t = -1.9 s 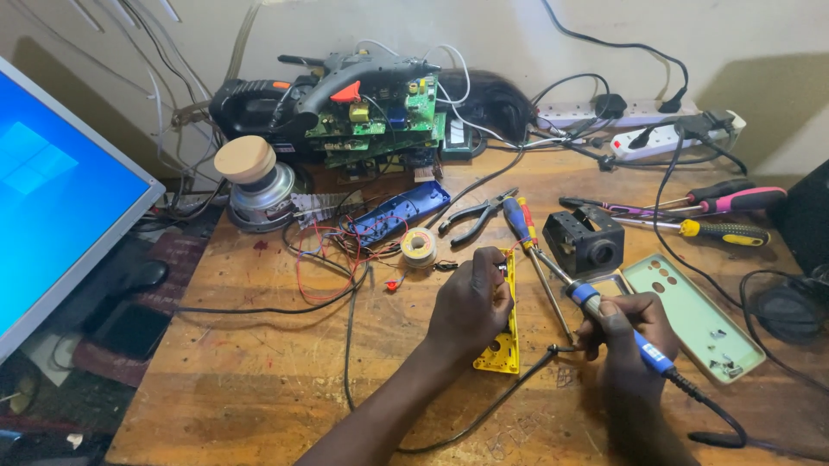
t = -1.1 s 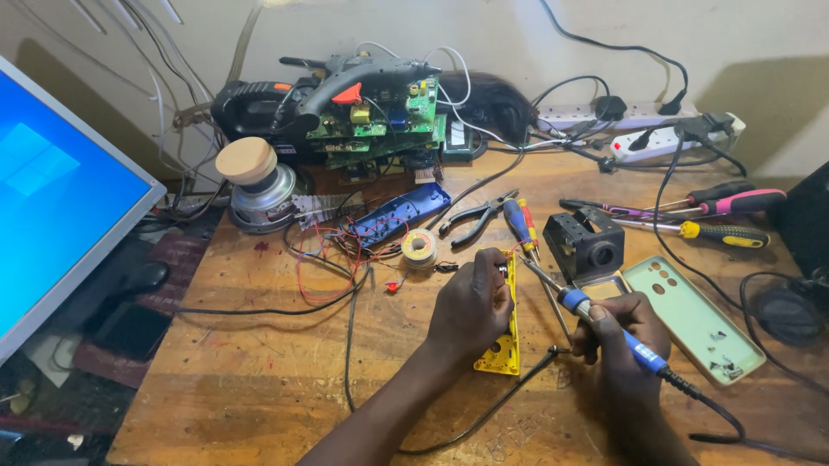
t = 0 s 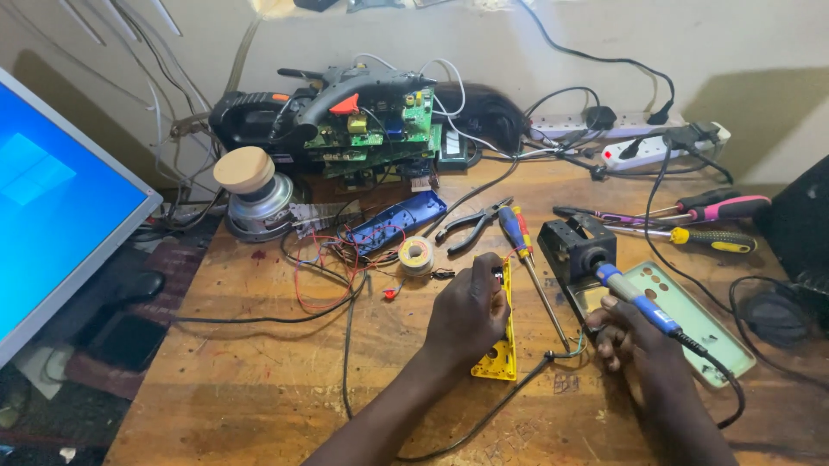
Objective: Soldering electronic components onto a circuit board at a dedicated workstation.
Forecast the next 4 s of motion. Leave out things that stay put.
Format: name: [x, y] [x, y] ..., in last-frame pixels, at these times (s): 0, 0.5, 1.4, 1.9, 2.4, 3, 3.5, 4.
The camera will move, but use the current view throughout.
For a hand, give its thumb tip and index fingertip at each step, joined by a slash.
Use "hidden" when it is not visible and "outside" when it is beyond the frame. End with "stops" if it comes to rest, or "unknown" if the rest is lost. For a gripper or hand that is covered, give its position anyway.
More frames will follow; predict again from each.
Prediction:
right hand: [605, 299]/[603, 289] [596, 309]/[576, 338] stops

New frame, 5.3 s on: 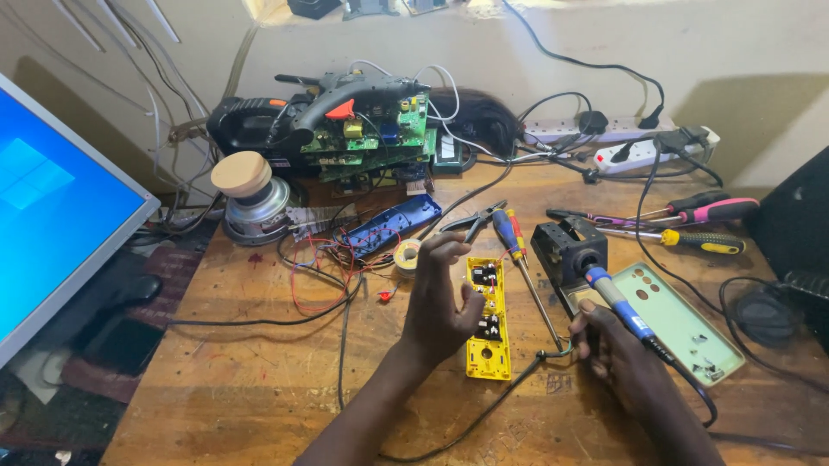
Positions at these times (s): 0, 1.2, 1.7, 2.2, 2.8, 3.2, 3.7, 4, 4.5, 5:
yellow plastic casing with components: [487, 317] [480, 314] [469, 315] [470, 314] [464, 308] [460, 309] [479, 296] [492, 283] [492, 276] [484, 275]
left hand: [466, 291]/[467, 253] [499, 327]/[491, 263] [482, 338]/[486, 266] [481, 343]/[485, 267] [457, 333]/[481, 280] [431, 330]/[479, 293] [468, 315]/[492, 275] [469, 281]/[468, 265] [479, 285]/[488, 279] [482, 294]/[481, 287]
right hand: [592, 305]/[571, 335] [654, 285]/[583, 311] [515, 310]/[509, 290] [492, 312]/[492, 301] [493, 306]/[490, 297] [501, 315]/[504, 294] [497, 338]/[503, 266] [494, 326]/[515, 271] [483, 314]/[508, 276] [508, 305]/[503, 278]

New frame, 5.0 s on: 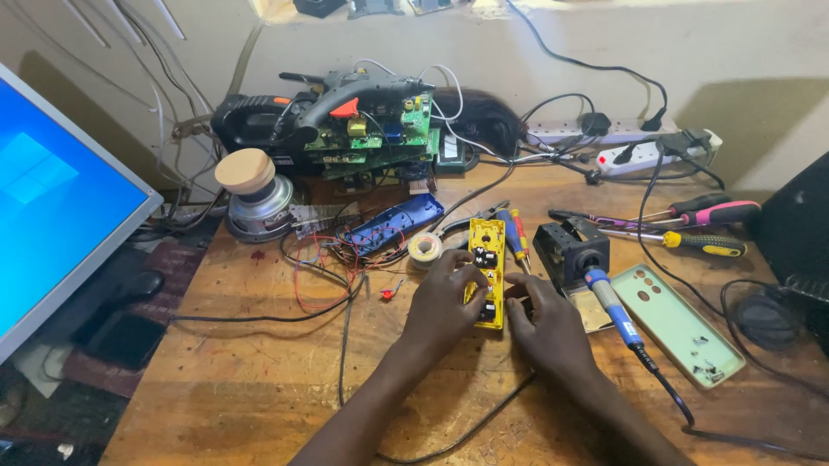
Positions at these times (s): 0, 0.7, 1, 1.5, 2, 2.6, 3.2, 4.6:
yellow plastic casing with components: [486, 273] [485, 279] [482, 279] [478, 284] [475, 286] stops
left hand: [484, 292]/[483, 285] [457, 285]/[480, 282] [460, 301]/[480, 286] [451, 297]/[467, 295] [432, 305]/[472, 295] [448, 303]/[465, 297] [453, 299]/[464, 294] [448, 305]/[458, 299]
right hand: [509, 303]/[505, 276] [500, 296]/[495, 289] [496, 296]/[492, 289] [488, 306]/[474, 294] [483, 309]/[469, 296] [485, 312]/[467, 299] [480, 308]/[466, 296] [470, 306]/[473, 299]

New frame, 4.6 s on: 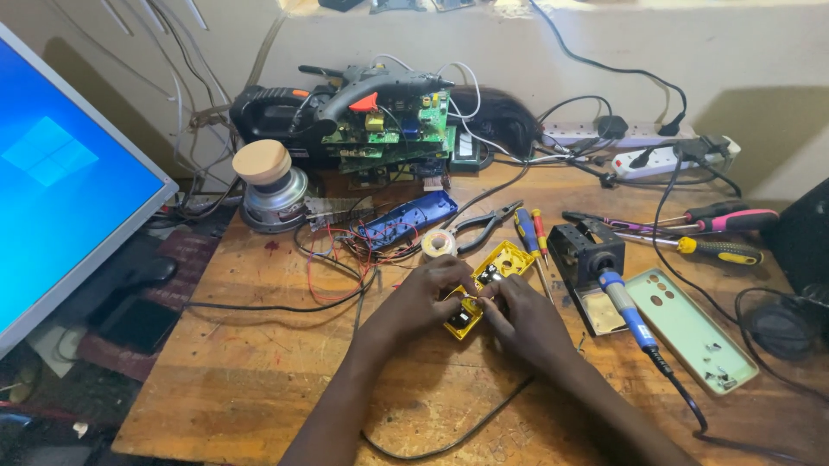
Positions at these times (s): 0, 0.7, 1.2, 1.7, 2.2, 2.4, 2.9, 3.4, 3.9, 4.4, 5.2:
blue and grey soldering iron: [623, 302] [623, 302] [623, 302] [623, 302] [623, 302] [623, 302] [623, 302] [623, 302] [623, 302] [623, 302] [646, 317]
right hand: [482, 304]/[485, 297] [484, 297]/[482, 293] [478, 311]/[479, 300] [476, 306]/[474, 298] [481, 311]/[467, 300] [485, 312]/[470, 302] [495, 310]/[481, 295] [489, 318]/[481, 299] [493, 296]/[490, 290] [579, 334]/[578, 322] [650, 315]/[671, 324]

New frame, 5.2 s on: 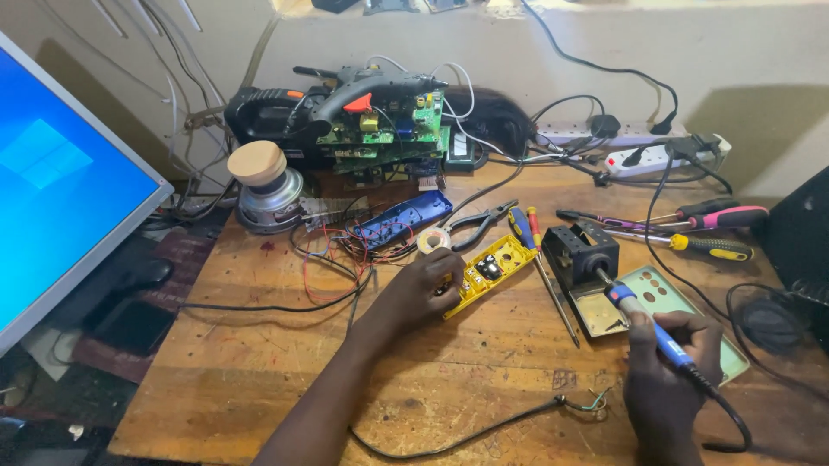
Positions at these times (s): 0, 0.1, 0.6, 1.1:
blue and grey soldering iron: [637, 315] [640, 319] [682, 345] [541, 332]
right hand: [641, 313]/[663, 322] [649, 312]/[655, 311] [701, 354]/[704, 358] [544, 333]/[533, 325]

